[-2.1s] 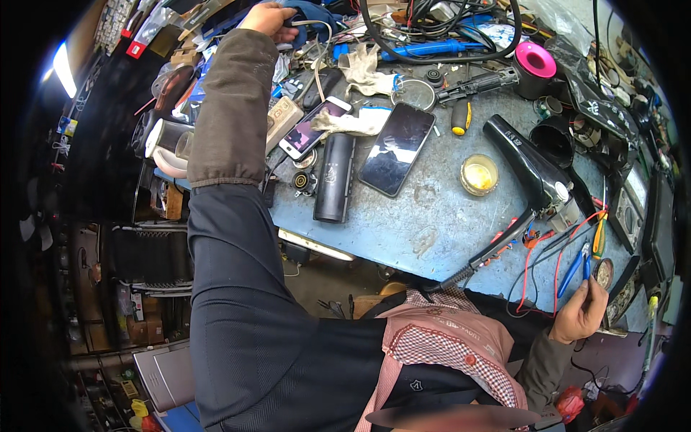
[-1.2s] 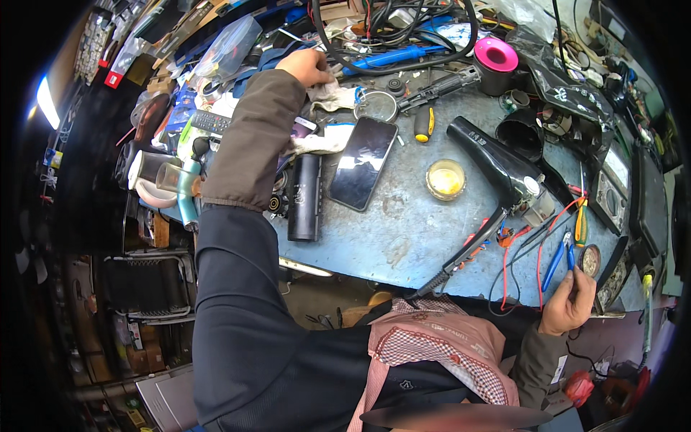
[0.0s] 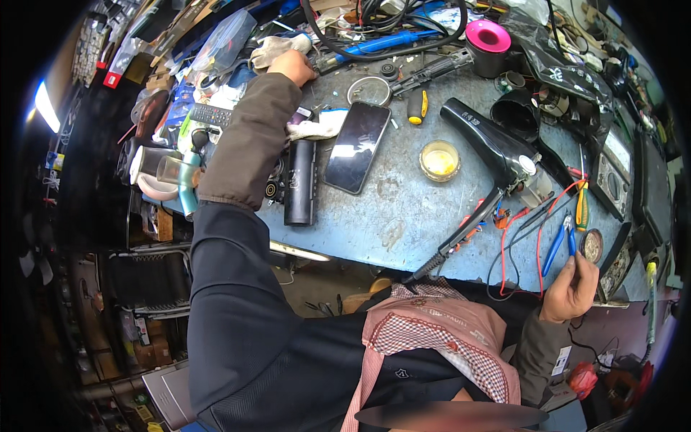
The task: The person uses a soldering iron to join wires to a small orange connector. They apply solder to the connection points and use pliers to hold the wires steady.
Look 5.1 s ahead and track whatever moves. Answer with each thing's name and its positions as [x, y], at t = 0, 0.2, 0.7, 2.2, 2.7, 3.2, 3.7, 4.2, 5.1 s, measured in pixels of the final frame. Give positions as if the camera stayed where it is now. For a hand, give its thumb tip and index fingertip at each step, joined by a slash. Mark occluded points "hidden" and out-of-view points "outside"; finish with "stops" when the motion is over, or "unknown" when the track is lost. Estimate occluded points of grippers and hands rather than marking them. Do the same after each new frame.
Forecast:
small jar of yellow flux: [439, 161] [439, 161] [439, 161] [449, 229] [449, 244] [443, 232] [401, 169] stops
thin wooden toothpick: hidden hidden hidden [484, 227] [477, 239] [486, 241] [529, 222] [519, 222] [480, 203]
opened black hair dryer: [504, 162] [504, 162] [504, 162] [504, 162] [504, 162] [504, 162] [504, 162] [501, 157] [475, 149]
left hand: [313, 78]/[307, 72] [319, 73]/[312, 67] [289, 68]/[282, 67] [443, 263]/[458, 194] [439, 280]/[462, 213] [434, 263]/[452, 197] [447, 203]/[448, 160] [472, 204]/[471, 171] [449, 189]/[462, 162]
right hand: [573, 261]/[578, 252] [574, 260]/[578, 253] [571, 256]/[576, 249] [506, 245]/[509, 239] [507, 249]/[501, 246] [512, 250]/[508, 244] [536, 239]/[536, 231] [525, 236]/[527, 234] [493, 218]/[497, 214]

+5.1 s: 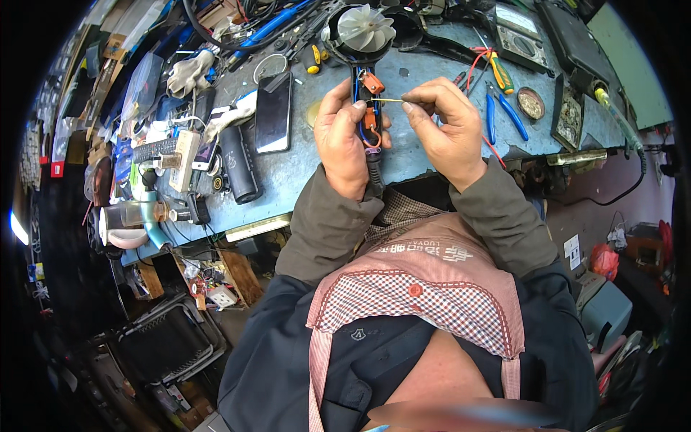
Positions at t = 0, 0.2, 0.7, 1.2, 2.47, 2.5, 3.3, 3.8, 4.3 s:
thin wooden toothpick: [389, 100] [385, 102] [383, 101] [382, 104] [381, 102] [381, 102] [404, 94] [415, 101] [415, 101]
opened black hair dryer: [365, 63] [359, 63] [358, 63] [358, 62] [359, 62] [359, 62] [355, 65] [379, 51] [402, 45]
soldering iron with clear handle: [611, 109] [611, 109] [611, 109] [611, 109] [611, 109] [611, 109] [611, 109] [615, 113] [625, 160]
left hand: [357, 103]/[361, 80] [354, 103]/[359, 80] [354, 103]/[357, 81] [354, 104]/[358, 81] [355, 105]/[358, 82] [355, 105]/[358, 82] [343, 106]/[346, 85] [343, 93]/[351, 75] [354, 90]/[359, 77]
right hand: [406, 107]/[406, 100] [402, 107]/[402, 101] [400, 109]/[399, 101] [400, 110]/[400, 103] [399, 106]/[398, 99] [398, 106]/[398, 98] [420, 102]/[422, 96] [609, 106]/[623, 106] [626, 147]/[634, 155]

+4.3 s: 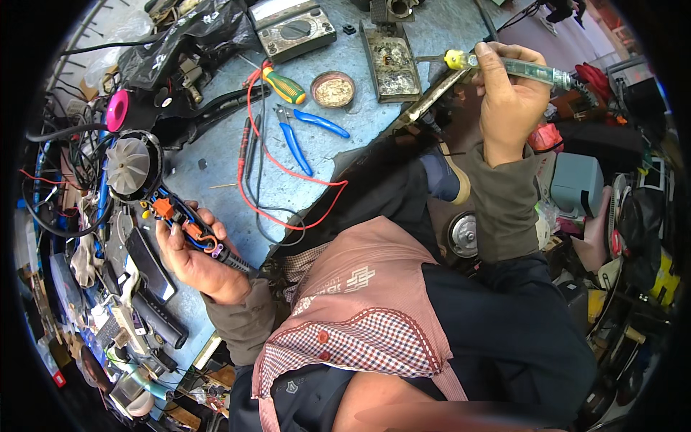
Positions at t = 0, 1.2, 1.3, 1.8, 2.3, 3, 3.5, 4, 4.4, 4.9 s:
opened black hair dryer: [149, 192] [145, 197] [145, 197] [145, 197] [144, 198] [149, 192] [142, 210] [142, 233] stops
soldering iron with clear handle: [486, 64] [458, 64] [457, 65] [459, 64] [459, 64] [458, 48] [352, 117] [179, 350] [176, 332] [173, 324]
left hand: [170, 228]/[169, 207] [168, 239]/[165, 213] [168, 239]/[166, 213] [169, 240]/[164, 214] [170, 239]/[165, 213] [170, 232]/[169, 208] [152, 256]/[160, 228] [159, 268]/[180, 267] [159, 266]/[180, 265] [157, 266]/[179, 259]
right hand: [479, 45]/[497, 47] [462, 54]/[478, 53] [461, 54]/[475, 53] [465, 53]/[481, 52] [468, 49]/[482, 50] [458, 35]/[476, 37] [444, 58]/[441, 23] [209, 245]/[214, 162] [202, 228]/[209, 154] [207, 224]/[209, 148]

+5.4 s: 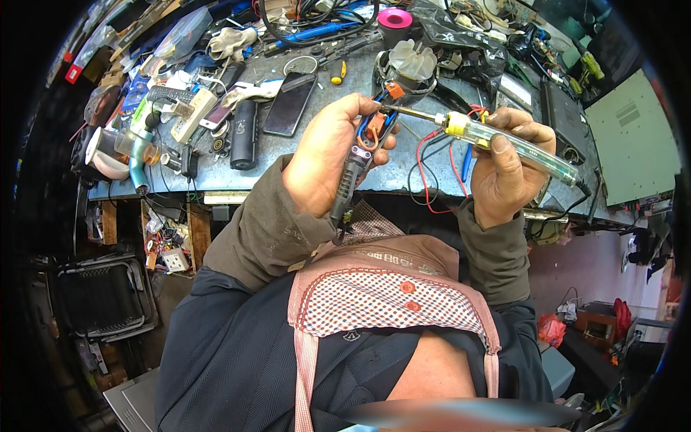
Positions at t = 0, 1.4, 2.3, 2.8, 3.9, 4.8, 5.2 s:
opened black hair dryer: [402, 83] [400, 82] [400, 84] [398, 84] [379, 83] [404, 100] [396, 97]
soldering iron with clear handle: [483, 135] [479, 131] [498, 142] [510, 158] [597, 214] [583, 163] [578, 171]
left hand: [372, 105]/[386, 122] [369, 101]/[383, 116] [372, 109]/[384, 125] [367, 107]/[385, 120] [346, 109]/[362, 113] [376, 129]/[397, 124] [372, 129]/[392, 122]
right hand: [498, 140]/[522, 128] [495, 136]/[518, 124] [515, 156]/[532, 145] [527, 171]/[542, 162] [606, 214]/[607, 220] [574, 150]/[581, 155] [570, 166]/[575, 167]

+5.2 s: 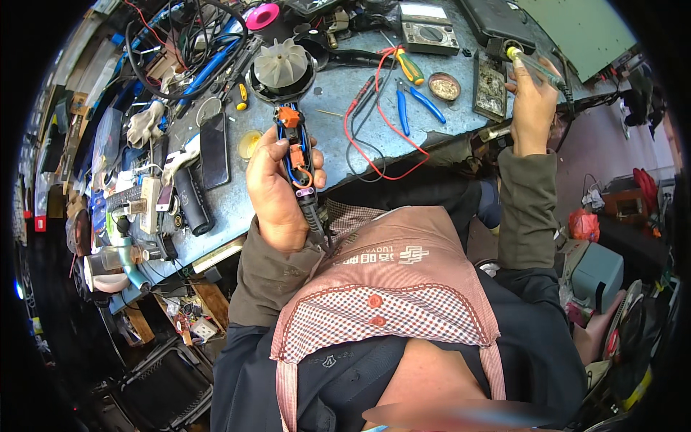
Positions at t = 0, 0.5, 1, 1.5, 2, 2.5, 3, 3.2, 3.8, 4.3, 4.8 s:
opened black hair dryer: [285, 97] [300, 95] [301, 97] [308, 101] [312, 101] [310, 101] [304, 96] stops
soldering iron with clear handle: [527, 63] [526, 62] [526, 62] [526, 62] [526, 62] [526, 62] [526, 62] [526, 62] [526, 62] [526, 62] [567, 103]
blue-handled cutting pliers: [411, 100] [405, 99] [402, 124] [354, 163] [359, 160] [361, 155] [402, 98] stops
left hand: [277, 142]/[297, 121] [303, 139]/[313, 119] [306, 141]/[314, 120] [313, 147]/[318, 121] [316, 145]/[318, 122] [316, 146]/[319, 122] [315, 143]/[314, 121] [320, 144]/[319, 126] [333, 153]/[323, 125] [334, 151]/[325, 130] [327, 154]/[320, 133]
right hand: [519, 60]/[525, 59] [400, 120]/[416, 98] [406, 125]/[385, 117] [353, 173]/[355, 176] [357, 175]/[365, 165] [363, 164]/[366, 153] [347, 139]/[348, 105] [341, 144]/[333, 120] [343, 146]/[338, 132] [506, 73]/[528, 71] [573, 94]/[573, 94]

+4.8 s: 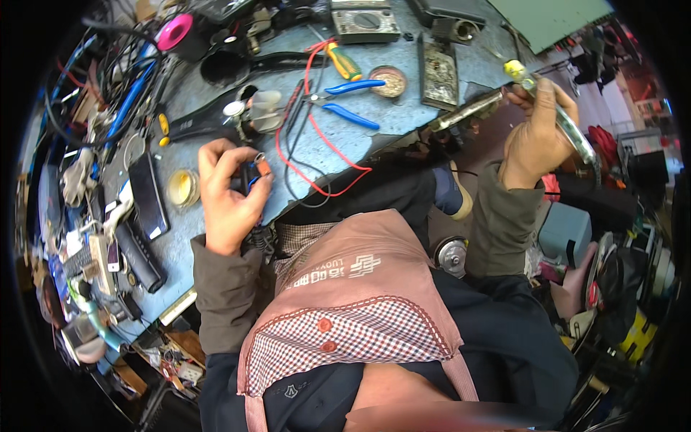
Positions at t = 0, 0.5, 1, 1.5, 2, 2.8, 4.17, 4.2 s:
soldering iron with clear handle: [537, 92] [493, 89] [483, 95] [343, 160] [336, 167] [331, 190] [328, 199] [327, 200]
left hand: [264, 179]/[253, 157] [265, 177]/[252, 157] [272, 173]/[259, 153] [275, 169]/[261, 148] stops
right hand: [543, 80]/[541, 79] [495, 78]/[494, 78] [487, 94]/[493, 86] [344, 161]/[353, 137] [338, 168]/[348, 149] [328, 196]/[344, 172] [331, 204]/[343, 184] [331, 206]/[341, 186]

